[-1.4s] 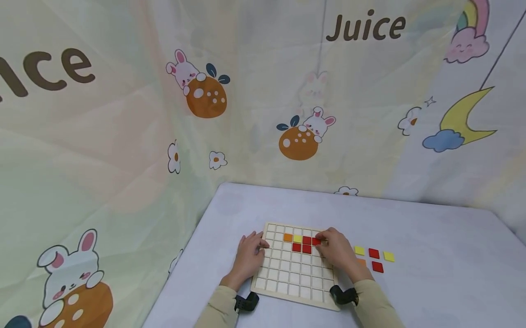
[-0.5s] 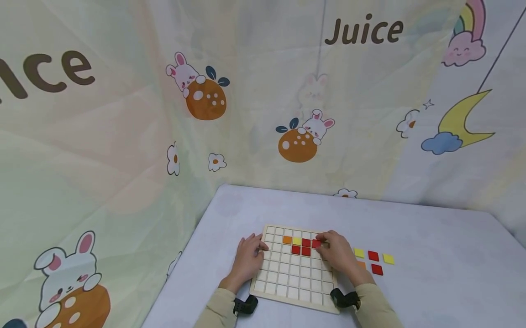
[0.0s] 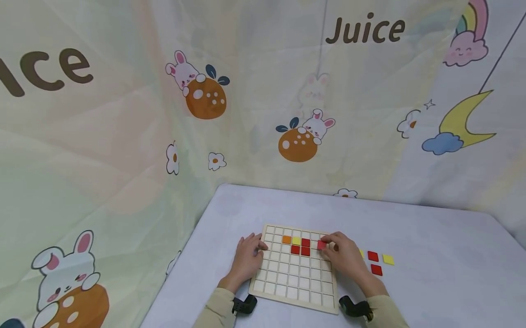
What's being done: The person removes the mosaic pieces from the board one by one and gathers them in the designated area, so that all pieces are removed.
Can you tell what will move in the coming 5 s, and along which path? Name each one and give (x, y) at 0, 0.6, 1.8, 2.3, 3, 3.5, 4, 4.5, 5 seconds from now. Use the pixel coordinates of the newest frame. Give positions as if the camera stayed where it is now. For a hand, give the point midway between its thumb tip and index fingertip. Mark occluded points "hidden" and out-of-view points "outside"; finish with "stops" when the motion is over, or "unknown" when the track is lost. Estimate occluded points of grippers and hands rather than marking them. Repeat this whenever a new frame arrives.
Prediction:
red square mosaic tile: (322, 245) (341, 246) (385, 256) (393, 263) (393, 271) stops
right hand: (324, 246) (343, 248) (390, 259) (398, 265) (397, 272) (397, 274) (396, 274) (396, 275) (401, 267)

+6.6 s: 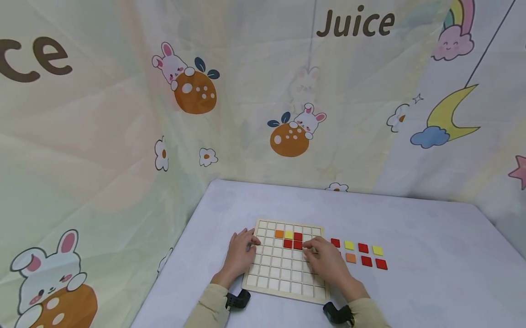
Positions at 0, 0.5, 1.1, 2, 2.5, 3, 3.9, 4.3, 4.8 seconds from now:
red square mosaic tile: (298, 245) (298, 245) (297, 245) (303, 243) (313, 250) (322, 258) (337, 268) stops
right hand: (305, 251) (302, 247) (298, 246) (304, 246) (314, 253) (323, 258) (340, 271) stops

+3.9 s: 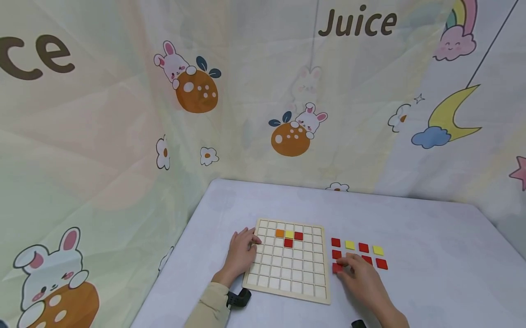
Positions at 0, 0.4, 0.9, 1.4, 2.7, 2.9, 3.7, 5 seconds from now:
right hand: (340, 270) (341, 272) (341, 272) (341, 272) (313, 256) (304, 253) (293, 246) (290, 244)

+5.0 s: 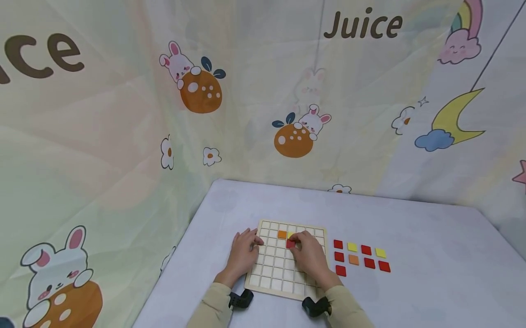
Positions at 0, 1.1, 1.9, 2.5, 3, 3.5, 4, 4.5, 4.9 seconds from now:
red square mosaic tile: (290, 244) (316, 252) (342, 260) (353, 268) (357, 270) stops
right hand: (292, 246) (316, 254) (343, 262) (355, 269) (360, 272) (361, 276) (360, 276) (360, 277) (362, 270)

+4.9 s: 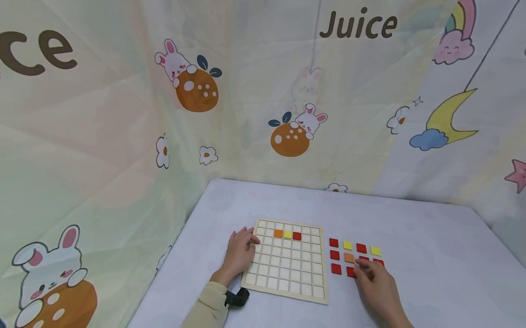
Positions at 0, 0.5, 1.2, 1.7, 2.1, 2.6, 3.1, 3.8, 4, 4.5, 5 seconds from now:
red square mosaic tile: (297, 236) (297, 236) (297, 236) (297, 236) (297, 236) (296, 236) (296, 236) (304, 238) (308, 240) (325, 249) (349, 260)
right hand: (358, 268) (336, 257) (306, 242) (294, 238) (295, 237) (297, 238) (297, 238) (306, 240) (310, 242) (327, 250) (350, 263)

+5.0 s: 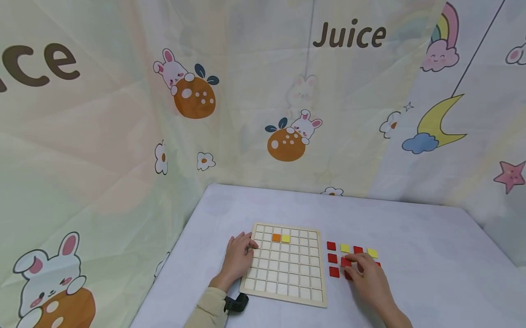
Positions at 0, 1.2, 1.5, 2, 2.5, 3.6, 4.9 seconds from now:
red square mosaic tile: (346, 262) (366, 276) (365, 277) (365, 278) (365, 279) hidden (365, 280)
right hand: (348, 265) (371, 279) (370, 280) (370, 281) (369, 281) (345, 263) (292, 241)

